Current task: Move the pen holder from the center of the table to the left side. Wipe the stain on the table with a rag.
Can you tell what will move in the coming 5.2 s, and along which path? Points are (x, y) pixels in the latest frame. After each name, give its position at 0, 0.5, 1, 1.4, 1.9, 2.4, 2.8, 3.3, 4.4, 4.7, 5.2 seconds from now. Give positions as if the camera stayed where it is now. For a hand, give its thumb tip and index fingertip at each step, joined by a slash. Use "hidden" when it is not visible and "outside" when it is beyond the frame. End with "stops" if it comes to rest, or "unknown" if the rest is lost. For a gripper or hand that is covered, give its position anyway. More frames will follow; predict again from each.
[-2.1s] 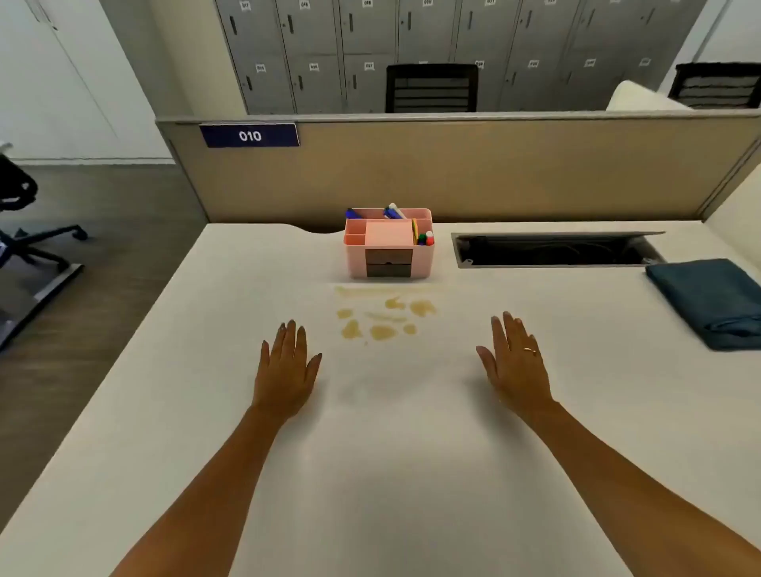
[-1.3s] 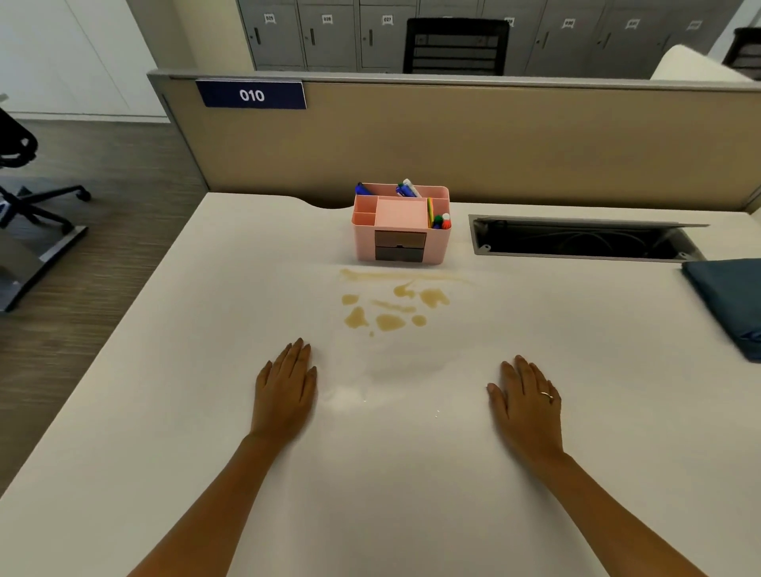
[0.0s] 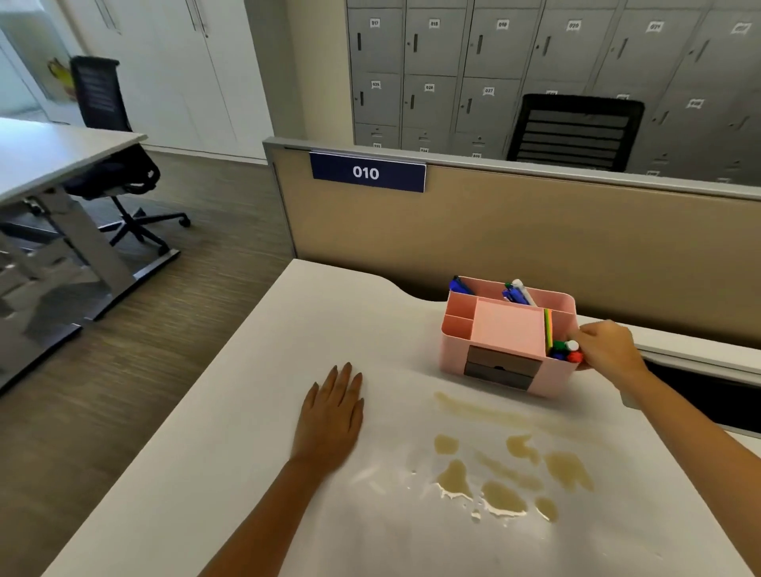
pink pen holder: (508, 338) (353, 292) (330, 289) stops
dark blue rag: outside outside outside outside outside outside outside outside (601, 492) (601, 499) (610, 506)
left hand: (358, 402)/(357, 373) (358, 398)/(357, 369) (357, 398)/(354, 368) (344, 398)/(345, 372) (332, 477)/(341, 441) outside outside outside (576, 523)/(565, 461) (401, 448)/(408, 417) (353, 415)/(348, 385)
right hand: (574, 333)/(568, 350) (401, 281)/(401, 289) (392, 265)/(398, 295) (609, 424)/(609, 414) (656, 564)/(672, 522) outside outside outside (641, 522)/(662, 484) (631, 500)/(702, 469) (557, 456)/(577, 423)

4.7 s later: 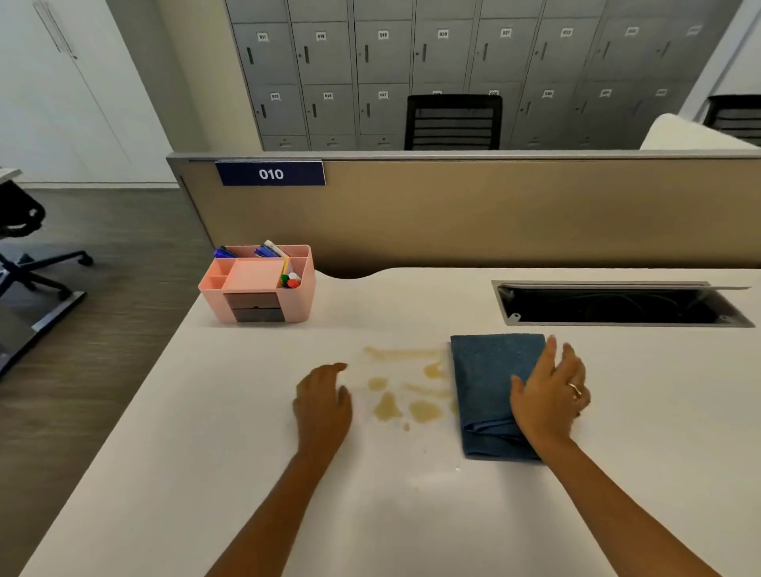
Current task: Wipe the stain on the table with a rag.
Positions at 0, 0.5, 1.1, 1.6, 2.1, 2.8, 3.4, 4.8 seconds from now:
dark blue rag: (499, 394) (509, 401) (488, 362) (507, 432) (504, 498) (472, 393) (452, 398) (403, 455)
left hand: (339, 389)/(341, 365) (297, 378)/(288, 357) (297, 376)/(289, 354) (289, 385)/(281, 364) (286, 397)/(280, 370) (294, 383)/(287, 356) stops
right hand: (511, 382)/(548, 346) (462, 370)/(474, 343) (460, 334)/(460, 319) (474, 399)/(474, 377) (463, 460)/(464, 431) (438, 364)/(431, 348) (415, 372)/(405, 361) (356, 433)/(343, 419)

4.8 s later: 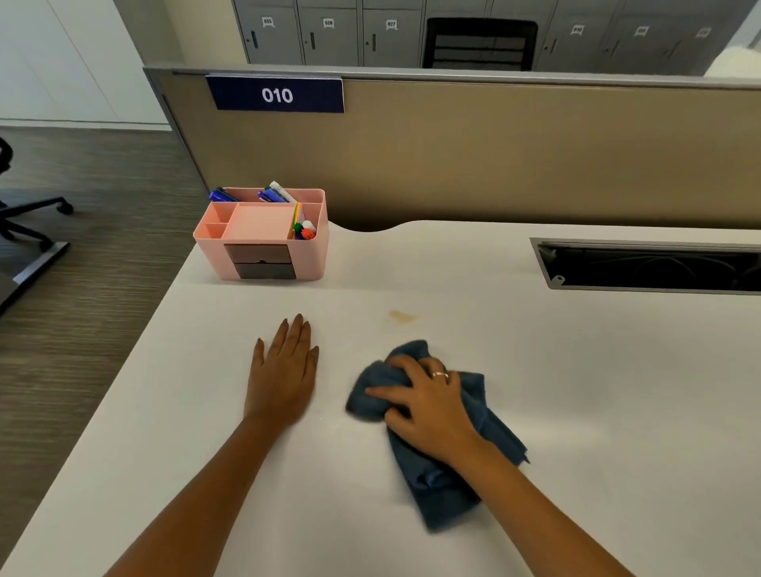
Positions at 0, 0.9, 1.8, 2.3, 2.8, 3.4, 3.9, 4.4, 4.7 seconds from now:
dark blue rag: (434, 428) (488, 382) (428, 330) (575, 341) (408, 361) (519, 405) (557, 437) (384, 464) (573, 442)
left hand: (311, 349)/(301, 318) (311, 348)/(302, 317) (310, 348)/(301, 318) (310, 348)/(301, 317) (277, 358)/(285, 325) (256, 407)/(256, 368) (251, 428)/(251, 387) (251, 438)/(251, 397) (250, 442)/(252, 398)
right hand: (387, 408)/(370, 391) (452, 361)/(437, 343) (394, 306)/(391, 290) (545, 306)/(550, 293) (358, 332)/(361, 309) (485, 379)/(491, 350) (497, 411)/(529, 383) (346, 476)/(348, 434) (537, 426)/(546, 396)

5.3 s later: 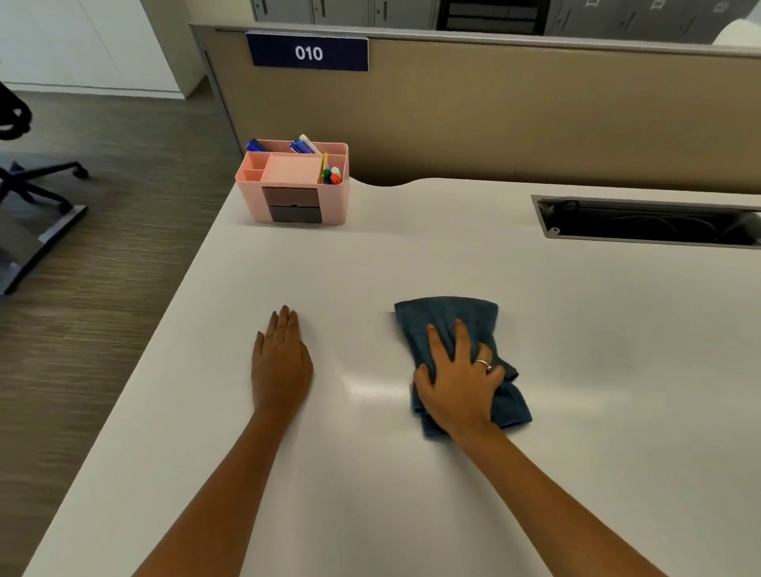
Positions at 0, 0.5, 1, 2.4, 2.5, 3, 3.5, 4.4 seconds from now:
dark blue rag: (458, 363) (402, 361) (388, 296) (376, 261) (393, 252) (424, 306) (422, 247) (387, 304)
left hand: (292, 344)/(289, 314) (288, 324)/(283, 298) (294, 304)/(286, 277) (294, 294)/(289, 267) stops
right hand: (421, 369)/(433, 332) (366, 411)/(364, 367) (355, 318)/(359, 294) (348, 273)/(353, 260) (371, 263)/(377, 250) (397, 321)/(403, 306) (401, 259)/(406, 248) (358, 324)/(362, 307)

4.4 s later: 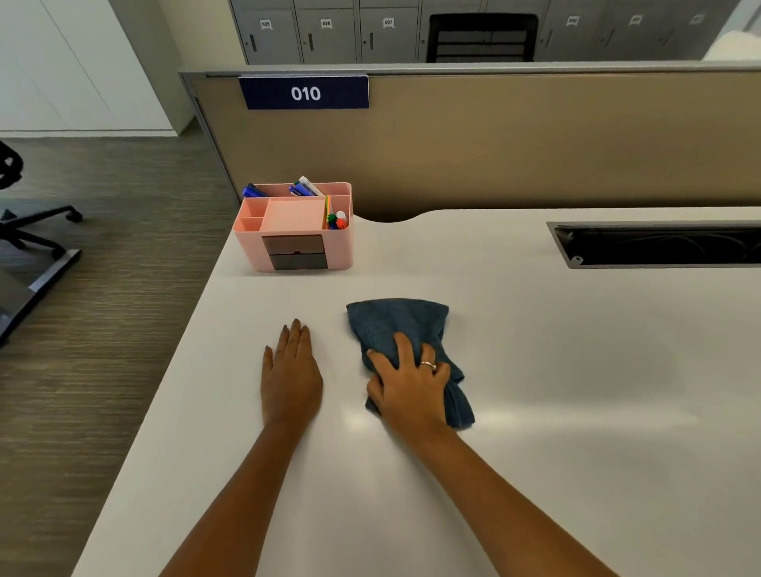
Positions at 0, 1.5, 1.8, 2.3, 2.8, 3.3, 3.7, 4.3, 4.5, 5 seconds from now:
dark blue rag: (408, 359) (621, 377) (555, 415) (601, 343) (605, 307) (421, 308) (562, 299) (401, 341) (419, 337) (553, 337)
left hand: (304, 353)/(297, 322) (346, 456)/(339, 412) (344, 453)/(337, 409) (314, 408)/(316, 366) (307, 340)/(313, 306) stops
right hand: (378, 385)/(381, 364) (618, 403)/(612, 383) (555, 455)/(547, 432) (593, 357)/(585, 344) (577, 296)/(581, 294) (404, 325)/(404, 311) (539, 308)/(544, 293) (381, 365)/(383, 350) (408, 359)/(404, 343) (523, 340)/(527, 331)

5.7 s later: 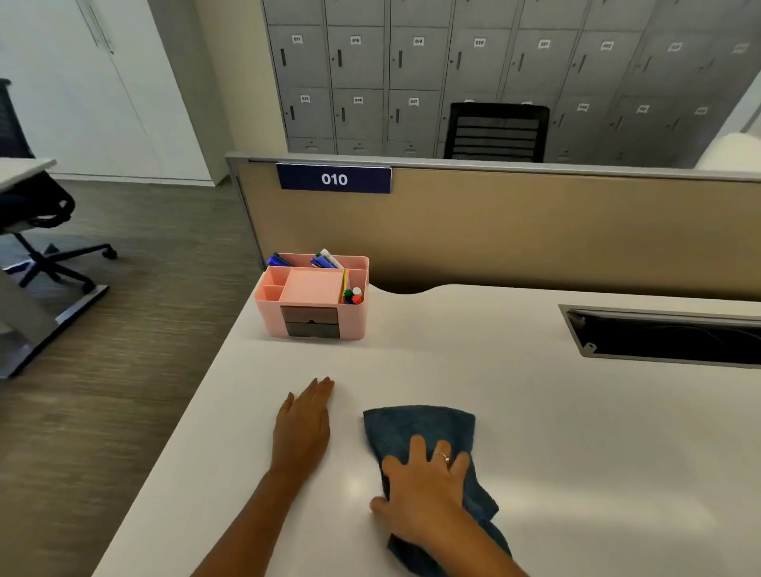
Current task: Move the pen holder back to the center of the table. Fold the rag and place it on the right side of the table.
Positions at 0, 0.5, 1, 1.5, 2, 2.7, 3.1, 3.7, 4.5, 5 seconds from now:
pink pen holder: (313, 297) (313, 297) (321, 295) (432, 286) (506, 316) (514, 320) stops
dark blue rag: (430, 482) (425, 455) (425, 455) (425, 455) (425, 455) (423, 487) (500, 462) (686, 481) (751, 475) outside
left hand: (316, 401)/(324, 375) (259, 285)/(243, 277) (263, 298)/(278, 295) (385, 274)/(383, 280) (458, 303)/(452, 308) (437, 422)/(405, 409) (519, 404)/(507, 387) (648, 397)/(578, 343) (727, 418)/(709, 398) outside
right hand: (376, 495)/(391, 469) (368, 271)/(373, 280) (367, 278)/(364, 278) (485, 267)/(478, 272) (561, 299)/(550, 305) (597, 361)/(590, 357) (551, 464)/(543, 396) (725, 464)/(695, 405) outside outside

